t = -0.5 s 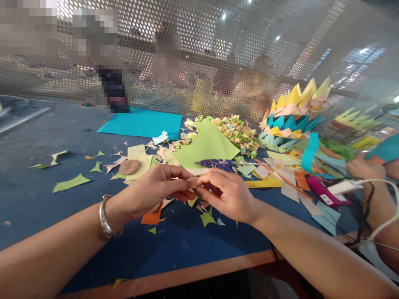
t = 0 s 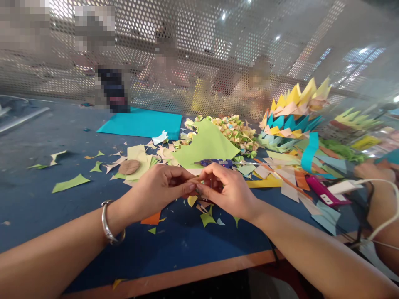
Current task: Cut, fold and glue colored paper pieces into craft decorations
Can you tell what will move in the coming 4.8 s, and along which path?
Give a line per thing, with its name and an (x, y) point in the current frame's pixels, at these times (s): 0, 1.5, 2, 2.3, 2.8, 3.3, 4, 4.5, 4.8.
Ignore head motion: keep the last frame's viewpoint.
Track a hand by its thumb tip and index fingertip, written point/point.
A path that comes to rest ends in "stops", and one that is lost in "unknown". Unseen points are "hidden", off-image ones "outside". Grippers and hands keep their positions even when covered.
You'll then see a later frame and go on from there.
left hand: (199, 186)/(198, 189) (195, 193)/(188, 199) (184, 195)/(181, 199) (195, 189)/(191, 196) (194, 193)/(190, 200) (200, 186)/(195, 187) (205, 193)/(199, 192) (201, 188)/(197, 191) (197, 189)/(194, 193)
right hand: (197, 188)/(202, 185) (197, 196)/(203, 197) (203, 197)/(207, 197) (202, 196)/(205, 196) (201, 198)/(204, 198) (202, 191)/(198, 191) (202, 191)/(202, 191) (199, 188)/(201, 185) (197, 188)/(199, 185)

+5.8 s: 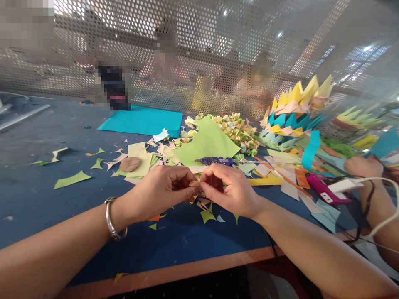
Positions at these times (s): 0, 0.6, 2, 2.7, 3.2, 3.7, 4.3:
small round peach and yellow paper piece: (197, 184) (196, 185) (201, 177) (199, 174) (198, 177) stops
left hand: (199, 189)/(194, 195) (200, 190)/(195, 199) (188, 192)/(192, 193) (193, 176)/(193, 181) (198, 179)/(194, 176) (195, 176)/(189, 175) (194, 174)/(188, 172)
right hand: (201, 187)/(204, 188) (200, 189)/(201, 189) (207, 180)/(213, 183) (207, 181)/(212, 185) (205, 185)/(207, 188) (201, 185)/(203, 185) (199, 186)/(203, 185)

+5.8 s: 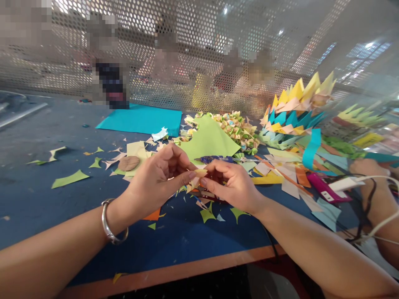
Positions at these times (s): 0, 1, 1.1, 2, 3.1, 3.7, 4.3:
small round peach and yellow paper piece: (199, 174) (196, 176) (196, 176) (187, 161) (177, 151) (181, 154) (181, 156)
blue hot glue gun: (218, 159) (218, 159) (218, 159) (218, 159) (241, 132) (237, 133) (222, 152)
left hand: (198, 174)/(187, 169) (196, 178)/(185, 169) (195, 179)/(186, 171) (185, 164)/(183, 164) (178, 156)/(173, 155) (182, 160)/(177, 159) (181, 161)/(177, 161)
right hand: (199, 183)/(204, 184) (202, 178)/(205, 183) (204, 176)/(207, 184) (223, 169)/(235, 173) (247, 134)/(240, 143) (237, 153)/(238, 157) (219, 170)/(230, 174)

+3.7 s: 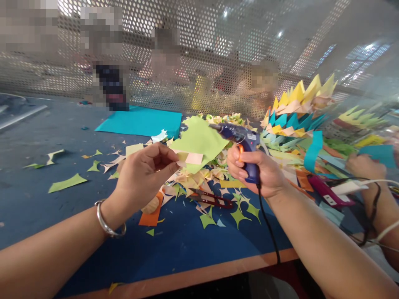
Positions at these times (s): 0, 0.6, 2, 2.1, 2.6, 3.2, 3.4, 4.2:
small round peach and yellow paper piece: (181, 159) (181, 160) (182, 160) (182, 160) (181, 158) (179, 159) (180, 161) (195, 176)
blue hot glue gun: (238, 137) (222, 156) (222, 159) (222, 159) (223, 156) (221, 161) (219, 162) hidden
left hand: (181, 164)/(176, 163) (181, 165)/(176, 166) (182, 166)/(176, 166) (180, 165)/(176, 166) (178, 163)/(174, 164) (181, 163)/(172, 158) (184, 165)/(173, 158) (197, 180)/(189, 175)
right hand: (238, 158)/(238, 161) (219, 174)/(231, 179) (221, 176)/(213, 175) (221, 175)/(215, 176) (222, 175)/(229, 178) (213, 170)/(225, 177) (211, 170)/(227, 179) (199, 188)/(201, 178)

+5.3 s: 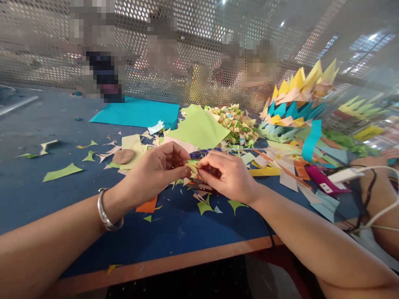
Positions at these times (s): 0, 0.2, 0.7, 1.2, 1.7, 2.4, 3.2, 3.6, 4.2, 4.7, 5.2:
left hand: (194, 171)/(187, 162) (193, 169)/(186, 163) (195, 168)/(188, 159) (193, 165)/(189, 161) (193, 166)/(191, 164) (192, 169)/(192, 164) (194, 170)/(191, 169) (193, 171)/(191, 169) (194, 172)/(194, 167) (190, 165)/(186, 157) (188, 165)/(184, 154)
right hand: (199, 171)/(200, 175) (198, 172)/(198, 175) (200, 170)/(203, 176) (199, 173)/(202, 180) (194, 177)/(201, 178) (199, 171)/(205, 176) (200, 172)/(204, 178) (199, 173)/(205, 180) (198, 175)/(204, 180) (205, 167)/(210, 170) (219, 163)/(229, 168)

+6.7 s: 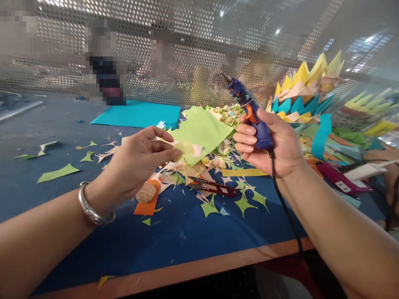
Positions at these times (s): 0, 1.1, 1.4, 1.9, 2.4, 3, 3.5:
blue hot glue gun: (248, 105) (226, 128) (224, 132) (220, 140) (219, 144) stops
right hand: (252, 109)/(248, 122) (220, 145)/(231, 157) (218, 151)/(231, 161) (217, 158)/(222, 164) (218, 161)/(221, 164) stops

